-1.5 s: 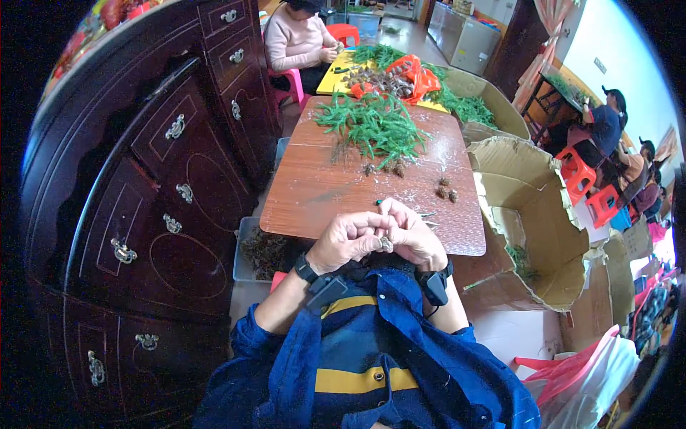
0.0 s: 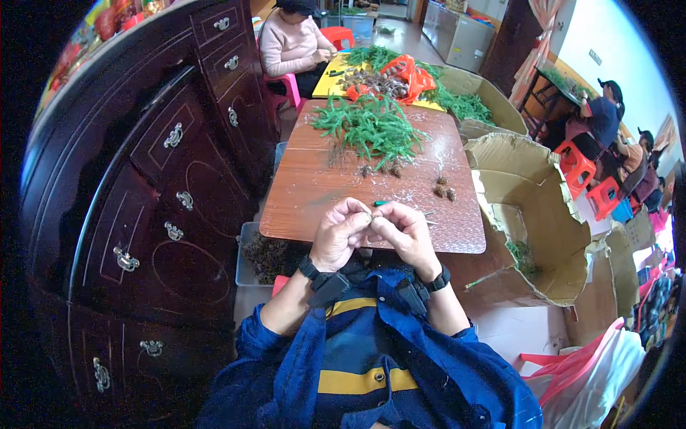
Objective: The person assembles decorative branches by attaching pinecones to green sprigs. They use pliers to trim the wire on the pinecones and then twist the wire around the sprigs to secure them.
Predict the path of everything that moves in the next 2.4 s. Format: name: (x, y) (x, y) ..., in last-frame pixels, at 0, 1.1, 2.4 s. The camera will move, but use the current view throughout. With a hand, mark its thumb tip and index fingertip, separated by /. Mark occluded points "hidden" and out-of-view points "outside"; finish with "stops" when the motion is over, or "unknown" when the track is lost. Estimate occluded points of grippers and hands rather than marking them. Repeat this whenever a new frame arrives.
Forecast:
small pinecone with wire: (372, 217) (470, 181) (447, 196)
pliers with green and yellow handles: (382, 204) (428, 223) (415, 202)
left hand: (364, 214)/(364, 214) (417, 243)/(423, 215) (392, 225)/(412, 187)
right hand: (373, 222)/(373, 219) (473, 182)/(471, 177) (454, 185)/(443, 188)

